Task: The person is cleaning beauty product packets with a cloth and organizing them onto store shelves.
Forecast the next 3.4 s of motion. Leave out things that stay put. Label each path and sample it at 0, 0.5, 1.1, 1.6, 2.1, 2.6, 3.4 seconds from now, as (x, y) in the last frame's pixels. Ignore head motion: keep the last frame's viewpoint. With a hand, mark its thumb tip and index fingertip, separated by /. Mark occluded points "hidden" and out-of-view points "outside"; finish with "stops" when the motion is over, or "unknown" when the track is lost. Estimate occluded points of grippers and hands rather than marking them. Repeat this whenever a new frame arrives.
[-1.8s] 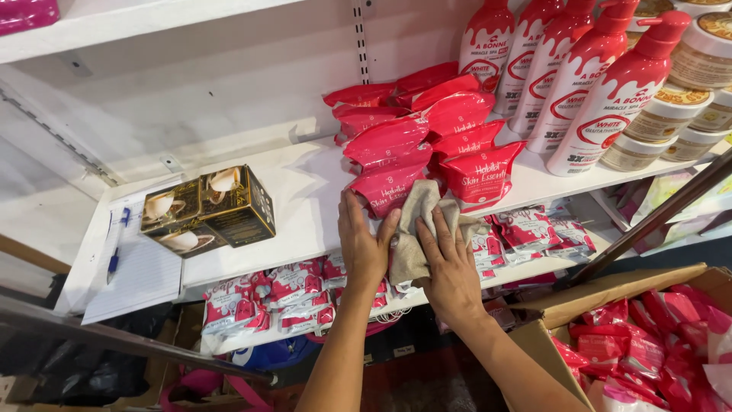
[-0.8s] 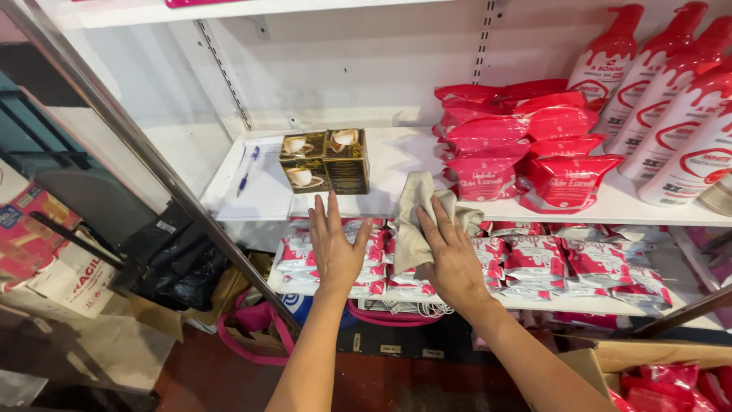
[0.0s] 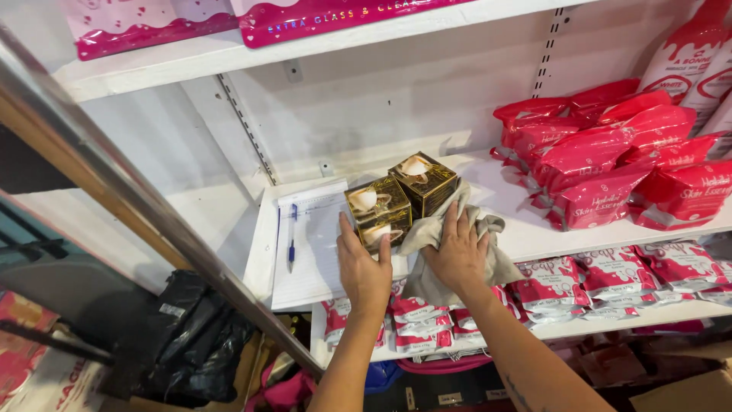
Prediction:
grey-beige cleaning cloth: (457, 250) (459, 215) (457, 198) (453, 199) (450, 198) (448, 200) (457, 201)
dark brown and gold coffee box: (379, 214) (387, 193) (364, 174) (389, 107) (391, 113) stops
dark brown and gold coffee box: (424, 184) (403, 147) (404, 134) stops
left hand: (388, 236)/(340, 214) (410, 210)/(351, 194) (398, 193)/(339, 185) (422, 123)/(363, 112) (379, 126)/(367, 109) (386, 136)/(363, 121) (403, 168)/(364, 150)
right hand: (422, 247)/(460, 201) (435, 207)/(441, 171) (435, 193)/(438, 168) (434, 196)/(433, 166) stops

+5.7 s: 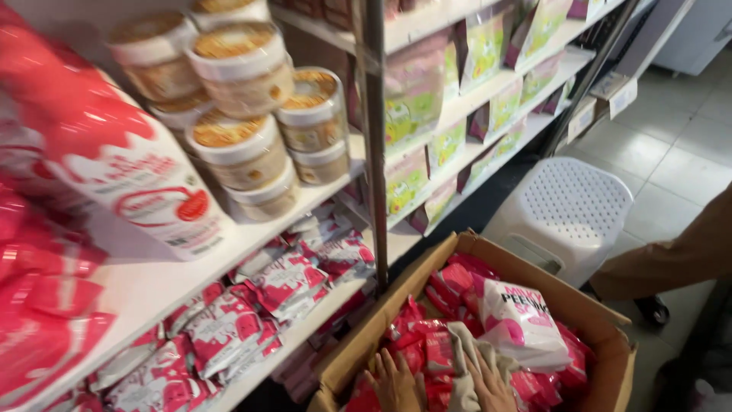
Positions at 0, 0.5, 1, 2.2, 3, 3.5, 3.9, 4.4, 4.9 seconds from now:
grey-beige cleaning cloth: (471, 364) (461, 350) (468, 334) outside outside outside outside outside (388, 352)
red Habibi skin essentials pouch: hidden (424, 349) (424, 325) hidden outside outside outside (349, 396) outside
left hand: (418, 373)/(395, 351) (414, 350)/(405, 336) (400, 324)/(403, 323) outside outside outside/(220, 404) outside outside/(332, 409) outside/(321, 410)
right hand: outside/(462, 370) (455, 374)/(455, 331) (470, 347)/(465, 317) outside/(268, 391) outside outside outside/(385, 399) outside (373, 346)/(393, 330)

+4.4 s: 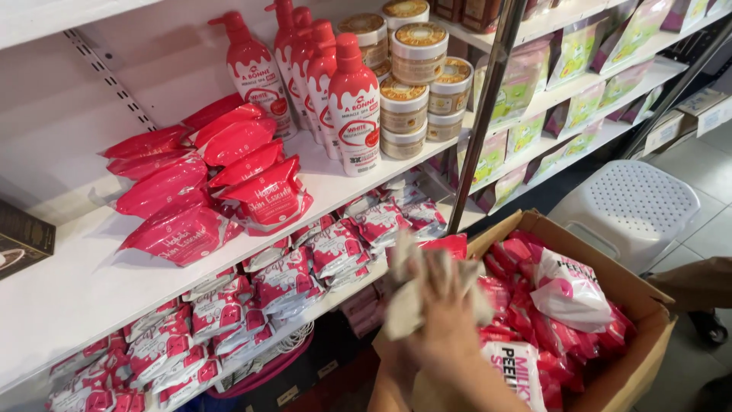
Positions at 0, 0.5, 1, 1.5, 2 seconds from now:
grey-beige cleaning cloth: (429, 288) (460, 258) (418, 273) (445, 266) (379, 298)
red Habibi skin essentials pouch: (440, 261) (427, 284) (391, 275) (366, 310) hidden
left hand: (402, 275)/(426, 272) (394, 282)/(415, 277) (393, 292)/(407, 289) (335, 314)/(357, 304) (367, 304)/(391, 287)
right hand: (414, 319)/(421, 261) (452, 248)/(464, 247) (392, 312)/(390, 262) (428, 260)/(438, 254) (358, 337)/(349, 285)

